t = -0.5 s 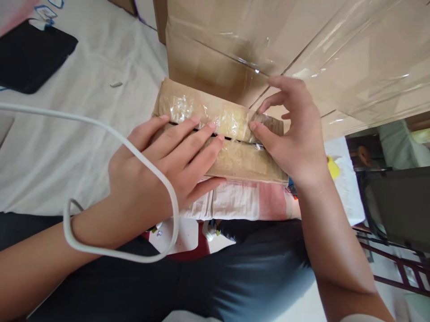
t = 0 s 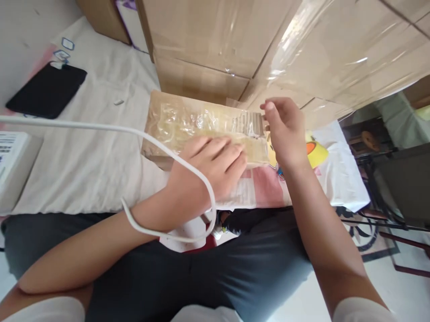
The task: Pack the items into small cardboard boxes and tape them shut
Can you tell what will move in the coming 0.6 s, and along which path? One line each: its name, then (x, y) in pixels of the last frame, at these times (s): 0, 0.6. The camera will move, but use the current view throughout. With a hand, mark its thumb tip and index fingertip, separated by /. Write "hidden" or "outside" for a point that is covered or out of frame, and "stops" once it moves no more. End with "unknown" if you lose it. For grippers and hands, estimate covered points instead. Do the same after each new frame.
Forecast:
small cardboard box: (205, 130) (181, 128)
left hand: (236, 168)/(245, 160) (227, 269)/(229, 274)
right hand: (263, 110)/(261, 111) (267, 163)/(260, 160)

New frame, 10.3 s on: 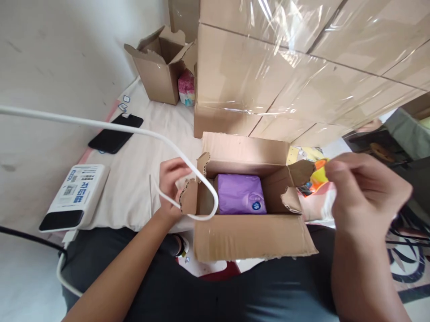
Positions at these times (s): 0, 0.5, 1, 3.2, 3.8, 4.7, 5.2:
small cardboard box: (247, 199) (250, 206) (250, 210) (256, 188) (255, 176) stops
tape dispenser with yellow roll: (317, 177) (317, 177) (317, 177) (323, 185) (391, 259) outside outside
strip of clear tape: hidden hidden hidden hidden hidden (347, 265) (370, 289)
left hand: (185, 184)/(191, 168) (201, 189)/(206, 186) unknown
right hand: (321, 168)/(318, 176) (286, 182)/(273, 179) (286, 185)/(302, 158) (321, 169)/(313, 171) (408, 243)/(346, 234) outside/(407, 230) outside/(400, 237)

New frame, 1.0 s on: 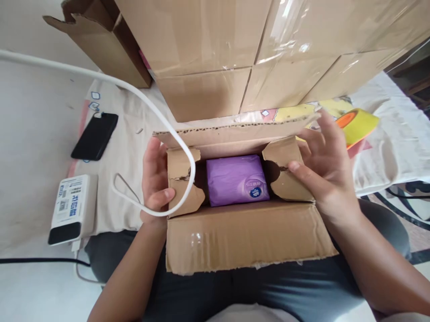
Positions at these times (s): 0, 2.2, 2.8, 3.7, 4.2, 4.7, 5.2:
small cardboard box: (242, 201) (246, 173) (244, 157) stops
tape dispenser with yellow roll: (356, 131) (350, 150) outside outside hidden hidden hidden
strip of clear tape: hidden hidden hidden (383, 258) (422, 295) (411, 287) (386, 312)
right hand: (288, 164)/(310, 118) (347, 128)/(333, 133) outside/(384, 225) unknown

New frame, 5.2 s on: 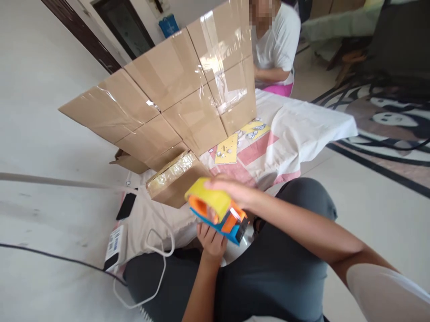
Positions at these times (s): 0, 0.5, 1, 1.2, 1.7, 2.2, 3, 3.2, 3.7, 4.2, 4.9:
tape dispenser with yellow roll: (216, 209) (223, 164) (225, 150) (222, 149) (208, 185) (216, 187) (225, 145) (217, 198) hidden hidden hidden
strip of clear tape: (221, 215) (211, 231) (215, 217) (215, 215) (218, 220) (222, 224) (219, 214) (215, 212) (210, 208) (195, 203) (141, 187)
left hand: (222, 229)/(224, 234) (204, 243)/(214, 246) (210, 228)/(216, 232) (211, 227)/(217, 231) (215, 228)/(221, 229) (219, 227)/(225, 227) (214, 230)/(220, 234) (216, 221)/(219, 230) (206, 216)/(214, 219) (196, 212)/(199, 209) (159, 192)/(150, 180)
right hand: (198, 184)/(205, 201) (211, 181)/(220, 181) (213, 182)/(210, 170) (214, 186)/(208, 175) (218, 175)/(208, 184) (216, 156)/(209, 169) (219, 174)/(214, 171) (229, 154)/(206, 175) unknown

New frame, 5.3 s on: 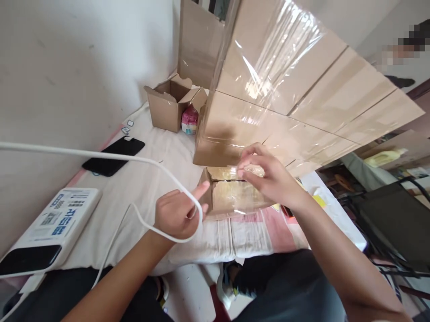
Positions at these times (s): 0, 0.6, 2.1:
small cardboard box: (235, 192) (244, 187) (215, 187)
strip of clear tape: (223, 181) (253, 185) (229, 186)
left hand: (204, 201)/(209, 182) (219, 213)/(226, 197) (205, 209)/(217, 206)
right hand: (241, 173)/(239, 175) (291, 180)/(290, 176) (266, 187)/(262, 187)

